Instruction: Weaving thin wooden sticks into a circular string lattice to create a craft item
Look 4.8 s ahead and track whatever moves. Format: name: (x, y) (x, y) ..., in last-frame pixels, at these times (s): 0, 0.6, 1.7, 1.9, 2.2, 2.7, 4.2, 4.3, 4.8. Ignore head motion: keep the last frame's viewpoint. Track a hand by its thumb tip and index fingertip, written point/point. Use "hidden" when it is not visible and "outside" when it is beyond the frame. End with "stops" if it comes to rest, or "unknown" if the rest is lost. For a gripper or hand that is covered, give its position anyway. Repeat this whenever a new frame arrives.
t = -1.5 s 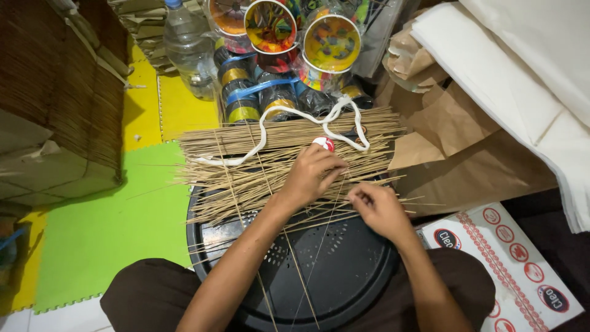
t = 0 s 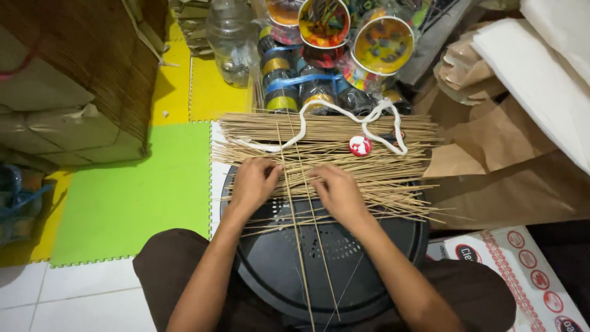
cross-shaped thin stick frame tied with string: (291, 205) (291, 199) (300, 201) (309, 201) (307, 200) (304, 202) stops
left hand: (282, 168)/(279, 171) (287, 170)/(284, 171) (297, 176)/(300, 170) (298, 170)/(301, 164) (295, 167)/(298, 166) stops
right hand: (313, 181)/(307, 175) (305, 164)/(304, 163) (302, 168)/(299, 166) (303, 167)/(298, 167) (300, 170)/(296, 168) (304, 179)/(299, 175) (304, 183)/(293, 179) (303, 184)/(292, 181) (300, 179)/(290, 176)

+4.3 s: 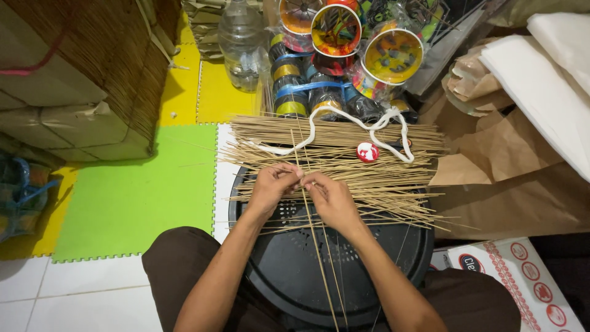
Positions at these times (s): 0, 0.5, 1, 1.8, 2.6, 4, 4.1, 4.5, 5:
right hand: (311, 189)/(300, 186) (308, 184)/(298, 181) (306, 174)/(300, 170) (308, 181)/(296, 184) (314, 182)/(307, 180) (309, 188)/(307, 182) (309, 188)/(308, 182) (309, 187)/(304, 181) (312, 186)/(303, 178)

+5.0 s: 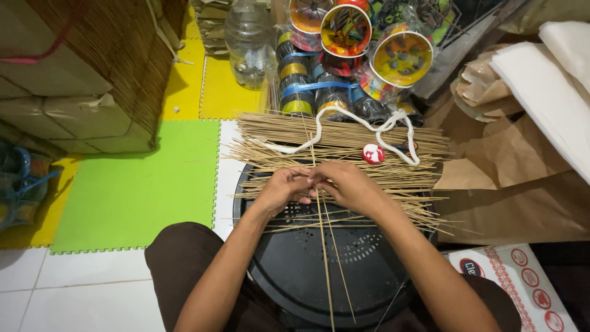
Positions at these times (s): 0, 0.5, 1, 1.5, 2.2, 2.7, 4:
cross-shaped thin stick frame tied with string: (319, 205) (321, 204) (320, 204) (320, 204) (309, 202) (301, 197) (300, 196)
left hand: (314, 180)/(317, 176) (316, 187)/(318, 175) (316, 187)/(317, 175) (315, 187)/(317, 174) (307, 173)/(308, 166) (294, 164)/(295, 157) (293, 163)/(293, 157)
right hand: (319, 186)/(311, 178) (320, 187)/(312, 177) (321, 188)/(311, 175) (322, 186)/(311, 174) (351, 170)/(345, 158) (406, 160)/(405, 149) (431, 163)/(431, 151)

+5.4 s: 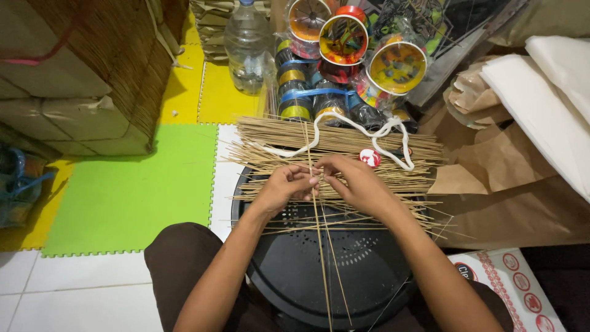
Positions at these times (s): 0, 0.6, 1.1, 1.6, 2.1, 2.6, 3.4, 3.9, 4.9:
cross-shaped thin stick frame tied with string: (315, 205) (325, 199) (335, 199) (342, 198) (344, 198) (355, 201) (359, 205) (361, 212) (359, 210)
left hand: (318, 179)/(319, 171) (245, 142)/(240, 118) (231, 146)/(226, 137) (220, 152)/(217, 149) (220, 150)/(219, 144) (235, 184)/(236, 178) (248, 237)/(251, 232) (256, 249)/(255, 244) (265, 267)/(263, 261)
right hand: (327, 181)/(315, 163) (338, 175)/(330, 161) (346, 175)/(340, 161) (347, 180)/(338, 166) (336, 178)/(327, 164) (303, 198)/(291, 184) (277, 241)/(269, 234) (267, 257)/(258, 252) (266, 262)/(257, 252)

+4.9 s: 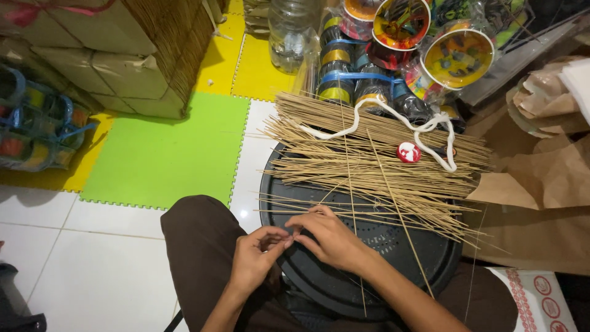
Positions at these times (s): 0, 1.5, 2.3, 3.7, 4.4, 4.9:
left hand: (290, 242)/(288, 236) (294, 249)/(290, 236) (289, 242)/(293, 235) (302, 238)/(300, 240) (297, 230)/(296, 229) (296, 232)/(295, 231)
right hand: (294, 237)/(287, 226) (298, 240)/(288, 221) (298, 239)/(285, 215) (302, 225)/(292, 201) stops

